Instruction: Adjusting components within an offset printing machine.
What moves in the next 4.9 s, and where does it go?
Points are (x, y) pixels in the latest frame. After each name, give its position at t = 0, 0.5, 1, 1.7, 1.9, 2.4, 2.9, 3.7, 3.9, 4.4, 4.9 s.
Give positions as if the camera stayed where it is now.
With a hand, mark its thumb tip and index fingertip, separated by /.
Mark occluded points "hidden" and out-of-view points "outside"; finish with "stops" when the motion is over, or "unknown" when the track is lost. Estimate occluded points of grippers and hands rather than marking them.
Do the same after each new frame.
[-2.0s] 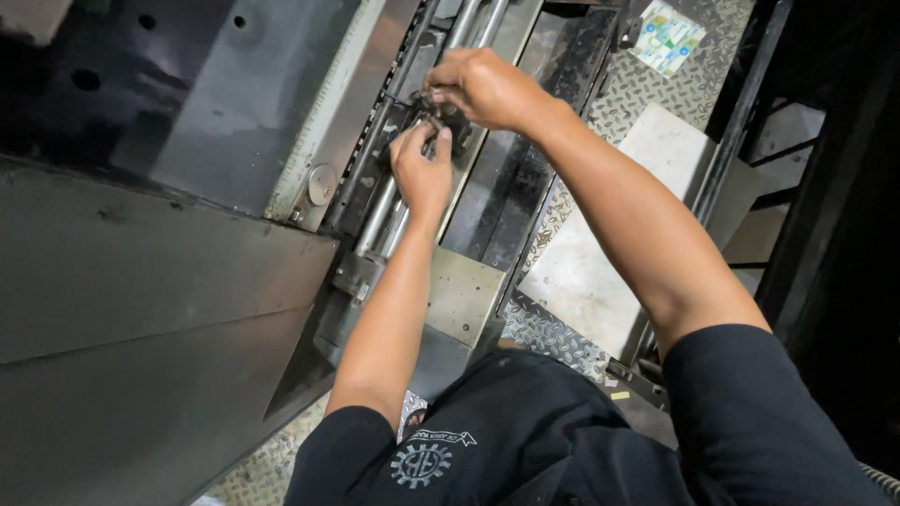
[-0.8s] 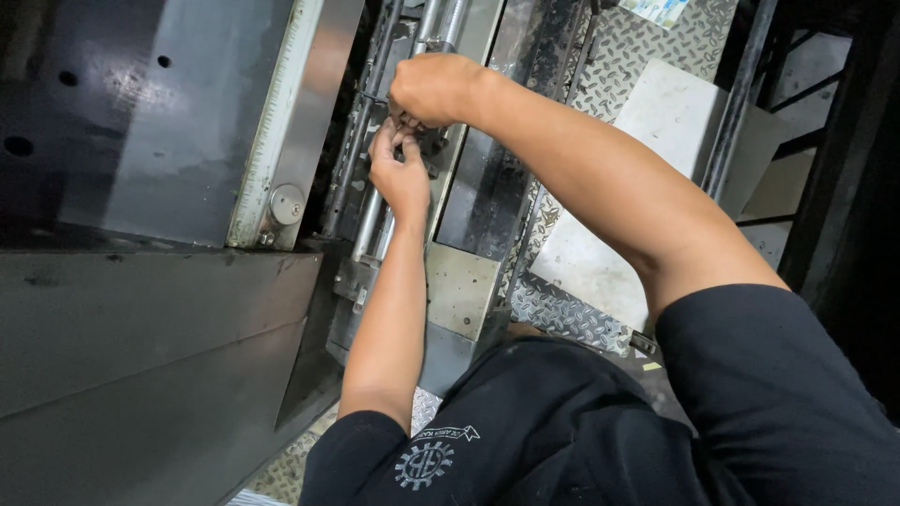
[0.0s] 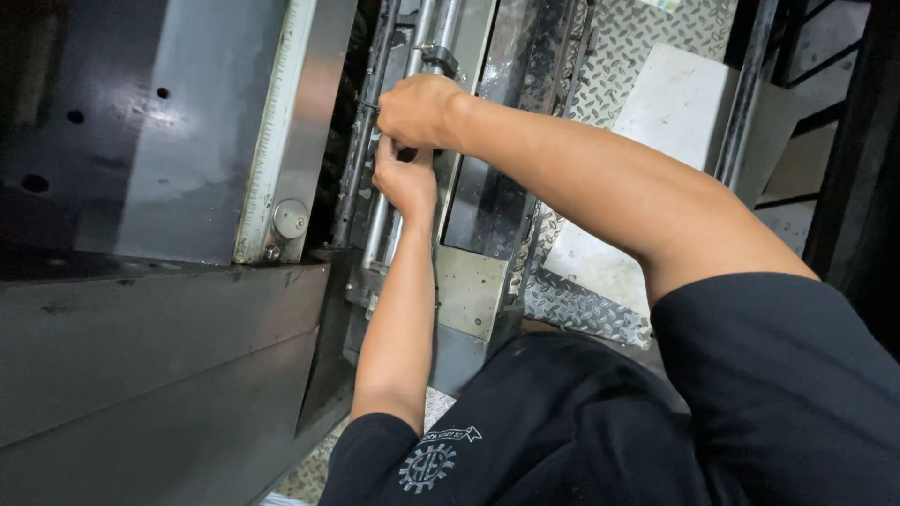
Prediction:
small black metal shaft clamp: (405, 149) (408, 155) (405, 151) (406, 147) (404, 149) (405, 153) (407, 150) (403, 160) (400, 161) (388, 159) (377, 157)
left hand: (427, 136)/(402, 125) (429, 140)/(412, 136) (424, 136)/(401, 122) (424, 134)/(404, 118) (420, 132)/(402, 117) (423, 134)/(409, 124) (426, 138)/(404, 125) (422, 143)/(402, 137) (417, 142)/(395, 138) (416, 141)/(412, 141) (412, 136)/(402, 136)
right hand: (406, 138)/(416, 129) (410, 143)/(412, 138) (406, 137)/(413, 135) (412, 126)/(419, 121) (413, 133)/(418, 126) (402, 134)/(403, 126) (408, 138)/(409, 128) (399, 145)/(398, 133) (399, 149)/(394, 139) (398, 151)/(397, 142) (393, 148)/(400, 145)

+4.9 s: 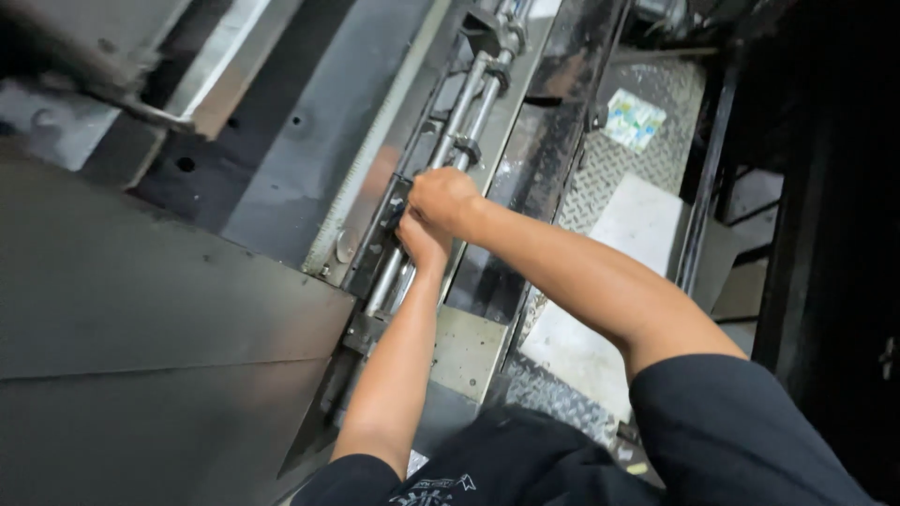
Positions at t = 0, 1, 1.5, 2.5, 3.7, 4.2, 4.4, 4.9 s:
small black metal shaft clamp: (408, 212) (423, 205) (425, 203) (421, 206) (424, 208) (421, 209) (420, 209) (433, 204)
right hand: (426, 207)/(432, 206) (433, 199)/(446, 196) (435, 203)/(446, 195) (425, 207)/(440, 202) (433, 204)/(443, 196) (424, 207)/(435, 200) (424, 205)/(436, 199) (442, 201)/(448, 187)

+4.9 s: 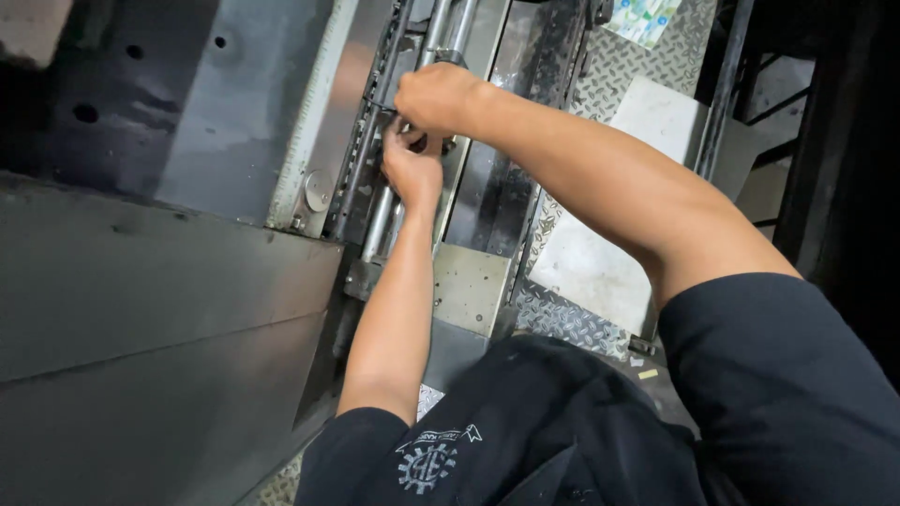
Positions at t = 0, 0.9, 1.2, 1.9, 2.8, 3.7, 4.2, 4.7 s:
small black metal shaft clamp: (413, 138) (412, 147) (412, 147) (412, 147) (406, 146) (401, 145) (400, 146) (395, 141)
right hand: (422, 133)/(428, 115) (414, 136)/(422, 120) (406, 141)/(419, 123) (412, 139)/(423, 121) (410, 136)/(418, 134) stops

